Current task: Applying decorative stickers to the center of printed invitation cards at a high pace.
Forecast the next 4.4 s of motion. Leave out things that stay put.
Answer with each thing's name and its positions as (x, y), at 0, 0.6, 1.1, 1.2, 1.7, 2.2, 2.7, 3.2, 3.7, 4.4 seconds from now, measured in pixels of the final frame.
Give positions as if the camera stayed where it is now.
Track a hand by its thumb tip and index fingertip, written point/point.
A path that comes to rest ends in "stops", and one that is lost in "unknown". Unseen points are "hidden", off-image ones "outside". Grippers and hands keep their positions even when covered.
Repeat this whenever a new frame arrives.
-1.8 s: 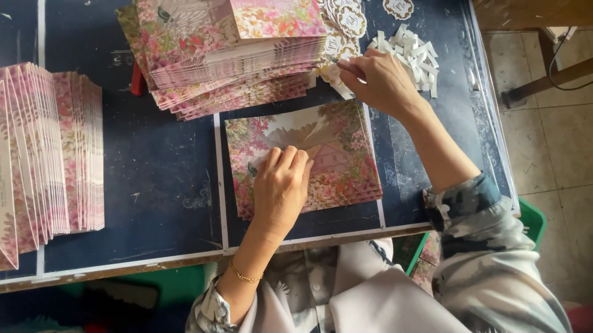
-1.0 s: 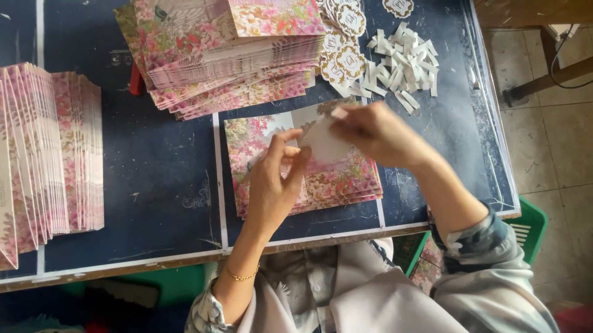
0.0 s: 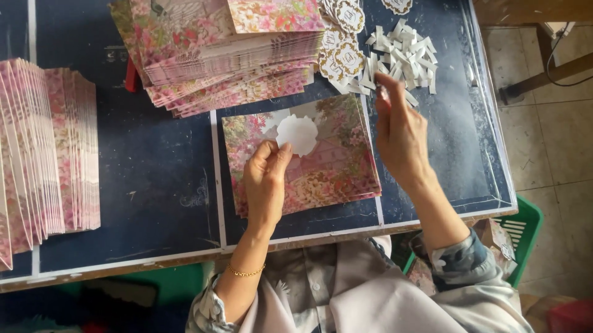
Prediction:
small craft knife: (383, 92) (333, 132) (319, 144) (319, 143) (311, 143) (289, 153) (293, 200) (327, 170) (353, 53) (388, 46)
gold-edged monogram sticker: (296, 135) (312, 145) (299, 159) (299, 157) (297, 157) (296, 155) (299, 156) hidden hidden hidden
gold-edged monogram sticker: hidden hidden hidden hidden hidden hidden hidden hidden (348, 68) (368, 64)
gold-edged monogram sticker: hidden hidden hidden hidden hidden hidden hidden hidden (333, 74) (347, 72)
pink floral invitation card: (227, 16) (227, 16) (227, 16) (227, 16) (227, 16) (227, 16) (275, 70) (296, 155) stops
left hand: (288, 146)/(288, 163) (287, 169)/(294, 140) (284, 172)/(275, 135) (283, 171)/(274, 136) (286, 170)/(278, 139) (256, 145)/(268, 137) (254, 110)/(263, 77) (309, 195)/(299, 163) (298, 159)/(301, 160) (301, 157)/(302, 153)
right hand: (380, 102)/(377, 75) (325, 138)/(333, 143) (309, 159)/(315, 146) (310, 160)/(314, 145) (309, 158)/(308, 142) (307, 158)/(299, 151) (314, 185)/(302, 169) (337, 176)/(332, 161) (339, 76)/(356, 62) (394, 57)/(388, 51)

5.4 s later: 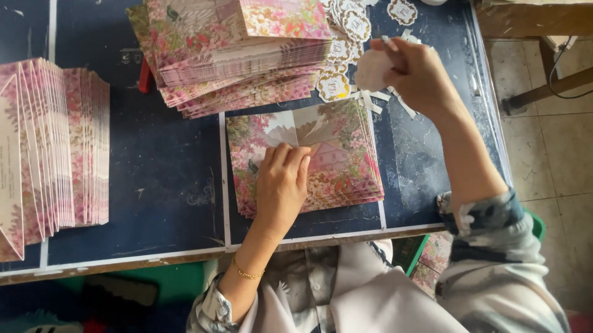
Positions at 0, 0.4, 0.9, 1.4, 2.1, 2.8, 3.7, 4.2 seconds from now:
small craft knife: (391, 46) (329, 119) (329, 113) (335, 119) (324, 140) (315, 140) (303, 136) (294, 186)
gold-edged monogram sticker: (373, 70) (306, 129) (308, 135) (306, 136) (304, 154) (300, 157) stops
left hand: (306, 158)/(307, 156) (308, 149)/(308, 158) (307, 152)/(306, 169) (300, 153)/(302, 172) (279, 174)/(278, 137) (286, 170)/(278, 136) (286, 168)/(287, 150) (223, 40)/outside
right hand: (391, 78)/(369, 53) (321, 146)/(324, 109) (344, 133)/(329, 105) (328, 141)/(344, 125) (309, 158)/(313, 143) (310, 160)/(305, 139) (306, 154)/(304, 139) (306, 178)/(306, 163)

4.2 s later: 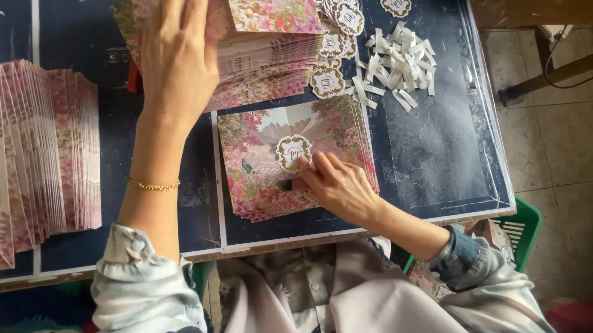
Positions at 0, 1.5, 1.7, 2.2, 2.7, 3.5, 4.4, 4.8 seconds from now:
small craft knife: (289, 184) (336, 46) (385, 13) (317, 116) (356, 87) (319, 142) (267, 131) (279, 138)
gold-edged monogram sticker: hidden (332, 53) (366, 23) (302, 148) (295, 139) (293, 139) (260, 116) (276, 146)
pink floral invitation card: (228, 17) (295, 156) stops
left hand: (213, 36)/outside (304, 162)/(298, 166) (303, 160)/(298, 161) (295, 149)/(295, 151) (289, 149)/(288, 159) (282, 147)/(287, 164) (266, 167)/(278, 165) (267, 154)/(267, 154)
right hand: (301, 175)/(301, 161) (329, 54)/(344, 53) (375, 34)/(381, 41) (310, 136)/(305, 109) (350, 118)/(340, 88) (310, 155)/(323, 139) (293, 123)/(271, 127) (283, 145)/(282, 142)

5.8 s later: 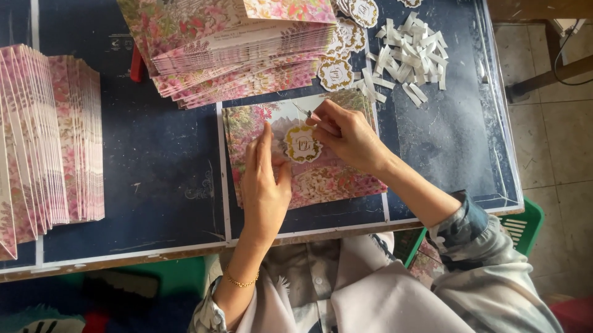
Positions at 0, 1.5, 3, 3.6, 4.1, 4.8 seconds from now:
small craft knife: (319, 121) (294, 144) (341, 34) (343, 35) (369, 74) (375, 69)
gold-edged monogram sticker: hidden hidden hidden (345, 41) (338, 97) (307, 135)
left hand: (283, 164)/(266, 124) (265, 130)/(272, 130) (315, 152)/(303, 155) (313, 152)/(302, 155) (307, 145)/(304, 142) (299, 143)/(306, 166)
right hand: (311, 135)/(310, 124) (311, 150)/(305, 142) (325, 60)/(339, 36) (340, 38)/(354, 47) (366, 98)/(365, 99) (376, 101)/(372, 71)

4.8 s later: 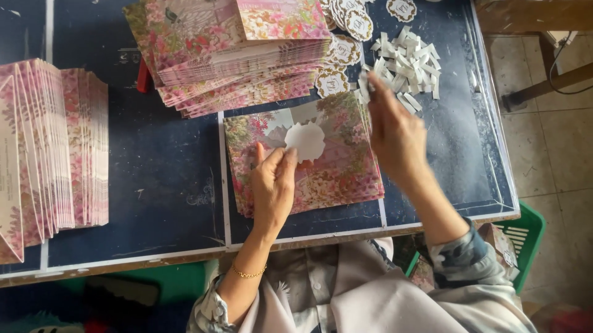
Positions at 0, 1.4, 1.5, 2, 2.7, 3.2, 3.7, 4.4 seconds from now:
small craft knife: (368, 79) (320, 134) (318, 134) (315, 132) (310, 135) (295, 181) (316, 132) (341, 73)
gold-edged monogram sticker: (304, 142) (303, 154) (302, 155) (302, 153) (302, 154) (301, 156) hidden hidden
pink floral invitation card: (238, 20) (238, 20) (238, 20) (238, 20) (238, 20) (240, 22) (302, 150) (302, 155)
left hand: (296, 150)/(303, 171) (278, 166)/(279, 139) (280, 164)/(279, 140) (290, 161)/(280, 138) (291, 162)/(280, 139) (229, 44)/outside (285, 185)/(289, 154) (315, 161)/(305, 164)
right hand: (369, 109)/(365, 81) (315, 147)/(321, 141) (314, 147)/(321, 141) (314, 146)/(315, 136) (314, 148)/(317, 140) (304, 176)/(303, 162) (322, 224)/(321, 217) (329, 95)/(355, 77)

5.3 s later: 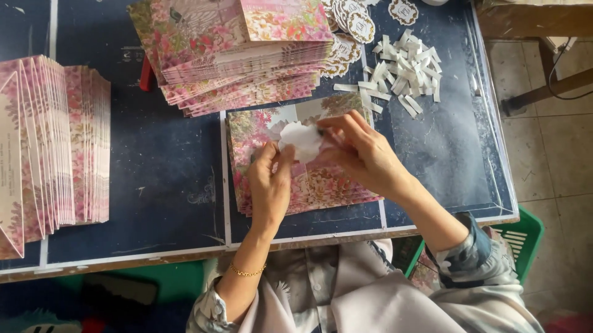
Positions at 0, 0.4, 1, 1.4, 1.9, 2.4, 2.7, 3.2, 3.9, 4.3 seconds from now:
small craft knife: (326, 133) (313, 164) (335, 139) (309, 156) (339, 133) (327, 125) (320, 128) (315, 129) (297, 149) (295, 186)
gold-edged monogram sticker: (300, 142) (302, 145) (307, 144) (311, 150) (310, 146) (307, 150) stops
left hand: (293, 146)/(293, 166) (297, 152)/(295, 161) (310, 165)/(312, 167) (311, 172)/(311, 170) (315, 164)/(302, 126) (284, 169)/(279, 121) (284, 168)/(276, 123) (289, 166)/(278, 124) (273, 161)/(292, 154) (223, 40)/outside
right hand: (316, 159)/(315, 127) (320, 173)/(320, 134) (325, 145)/(334, 141) (331, 165)/(307, 144) (335, 151)/(347, 135) (321, 139)/(326, 137) (317, 141)/(321, 137) (313, 142)/(318, 134) (314, 154)/(310, 152) (313, 174)/(305, 158)

